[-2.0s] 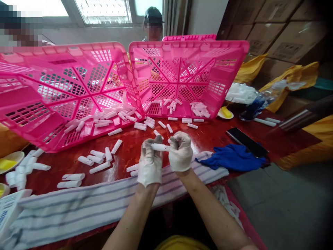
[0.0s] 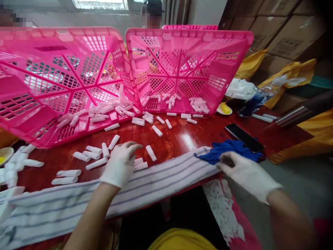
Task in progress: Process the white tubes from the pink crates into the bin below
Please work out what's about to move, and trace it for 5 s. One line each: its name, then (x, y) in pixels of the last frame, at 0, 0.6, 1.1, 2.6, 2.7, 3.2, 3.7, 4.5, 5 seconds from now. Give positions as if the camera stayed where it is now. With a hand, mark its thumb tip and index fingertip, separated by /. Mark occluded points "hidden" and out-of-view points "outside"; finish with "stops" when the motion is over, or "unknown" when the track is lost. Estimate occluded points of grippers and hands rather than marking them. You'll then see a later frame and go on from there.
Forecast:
white plastic tube: (151, 153) (154, 148) (169, 152) hidden hidden hidden hidden hidden hidden
short white tube: (192, 121) (187, 123) (176, 138) (169, 124) (168, 133) (170, 141) (170, 146) hidden hidden
white plastic tube: (138, 161) (138, 161) (138, 161) (144, 146) (150, 147) (163, 152) (164, 154) (199, 173) hidden
left hand: (142, 155)/(149, 148) (156, 149)/(155, 146) (170, 153)/(172, 159) (148, 148)/(141, 144) (153, 149)/(146, 147) (163, 155)/(165, 156) (160, 155)/(167, 162) (172, 167)/(172, 163) (121, 139)/(117, 136)
right hand: (211, 158)/(213, 157) (185, 124)/(186, 123) (175, 139)/(177, 134) (167, 127)/(168, 124) (169, 129)/(173, 127) (170, 137)/(172, 138) (171, 146)/(172, 148) (204, 161)/(205, 162) (166, 122)/(166, 120)

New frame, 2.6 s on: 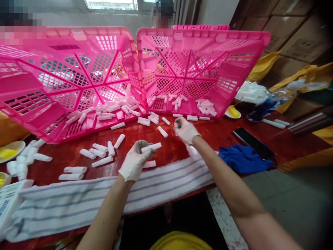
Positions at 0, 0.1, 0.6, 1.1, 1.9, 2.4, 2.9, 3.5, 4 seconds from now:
short white tube: (177, 126) (176, 135) (178, 143) (180, 149) hidden hidden hidden hidden hidden
white plastic tube: (151, 147) (158, 148) (172, 154) (175, 158) (209, 180) hidden hidden hidden hidden
white plastic tube: (119, 141) (119, 141) (119, 141) (119, 141) (119, 141) (121, 138) (147, 148) (164, 155) (173, 161)
short white tube: (166, 121) (166, 121) (166, 121) (166, 121) (166, 121) (166, 121) (167, 134) (169, 143) (177, 150)
left hand: (154, 149)/(147, 145) (160, 151)/(152, 148) (170, 157)/(172, 158) (168, 157)/(174, 165) (179, 170)/(178, 166) (127, 138)/(123, 135) (153, 148)/(143, 145) (160, 154)/(164, 168) (176, 160)/(171, 169)
right hand: (174, 128)/(175, 125) (176, 130)/(180, 128) (179, 139)/(180, 140) (180, 148)/(180, 150) (214, 166)/(214, 167) (172, 123)/(172, 121) (166, 128)/(169, 127) (168, 142)/(169, 144) (177, 147)/(177, 150)

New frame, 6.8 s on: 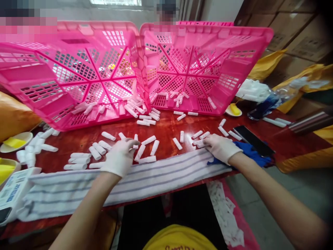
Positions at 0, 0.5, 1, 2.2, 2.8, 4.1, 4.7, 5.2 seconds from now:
white plastic tube: (140, 153) (139, 149) (175, 156) hidden hidden hidden hidden hidden
white plastic tube: (147, 160) (147, 160) (147, 160) (160, 156) (158, 149) (175, 153) (179, 156) (181, 157)
left hand: (135, 147)/(138, 145) (144, 150)/(145, 150) (175, 161)/(172, 156) (161, 159)/(164, 155) (160, 151)/(155, 145) unknown
right hand: (206, 146)/(205, 147) (200, 140)/(199, 129) (192, 143)/(200, 141) (207, 159)/(209, 158) (177, 143)/(178, 143) (184, 146)/(180, 147) (185, 150)/(184, 148) (183, 149)/(184, 149)

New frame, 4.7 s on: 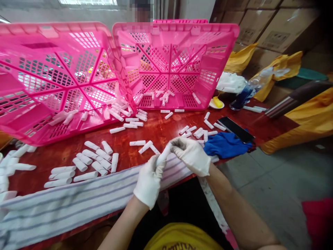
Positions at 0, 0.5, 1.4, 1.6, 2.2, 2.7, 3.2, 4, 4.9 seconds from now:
white plastic tube: (145, 147) (145, 147) (145, 147) (148, 145) (154, 156) (164, 153) (163, 154) (180, 157) (178, 166)
white plastic tube: (137, 143) (137, 143) (140, 143) (139, 141) (137, 131) stops
left hand: (164, 161)/(163, 157) (164, 162)/(163, 157) (143, 148)/(143, 140) (149, 145)/(148, 137) (157, 154)/(152, 151) (163, 156)/(164, 159) (164, 156)/(163, 158) (181, 160)/(179, 162) (170, 163)/(174, 178)
right hand: (170, 148)/(170, 146) (169, 148)/(169, 147) (182, 137)/(180, 136) (178, 139)/(178, 134) (169, 145)/(170, 146) (174, 135)/(170, 137) (169, 141)/(174, 143) (190, 151)/(188, 152) (183, 160)/(183, 155)

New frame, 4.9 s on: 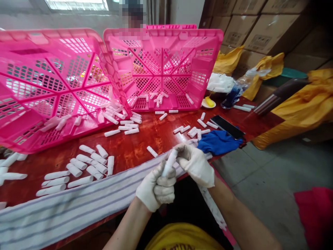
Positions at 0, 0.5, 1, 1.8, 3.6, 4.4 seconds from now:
white plastic tube: (170, 163) (171, 162) (199, 174) hidden hidden hidden
white plastic tube: (110, 165) (110, 165) (110, 165) (110, 165) hidden (161, 150)
left hand: (165, 162)/(169, 176) (173, 165)/(173, 168) (151, 149)/(152, 145) (152, 152)/(151, 150) unknown
right hand: (176, 158)/(176, 153) (177, 154)/(174, 150) (190, 161)/(191, 155) (163, 136)/(171, 135) (177, 126)/(175, 121) (166, 142)/(165, 142)

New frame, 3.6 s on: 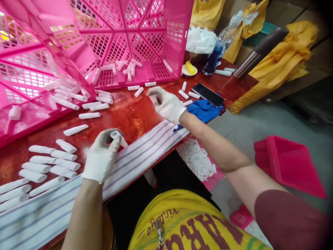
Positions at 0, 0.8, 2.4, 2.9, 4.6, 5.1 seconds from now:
white plastic tube: (76, 130) (76, 130) (121, 137) (135, 143) hidden hidden
white plastic tube: (66, 146) (66, 146) (66, 146) (66, 146) (84, 135) (126, 131)
short white tube: hidden hidden hidden hidden (166, 106) (141, 120)
right hand: (154, 102)/(150, 95) (139, 123)/(140, 123) (154, 111)/(154, 108) (134, 132)/(139, 133) (169, 109)/(167, 108) (141, 112)/(149, 112)

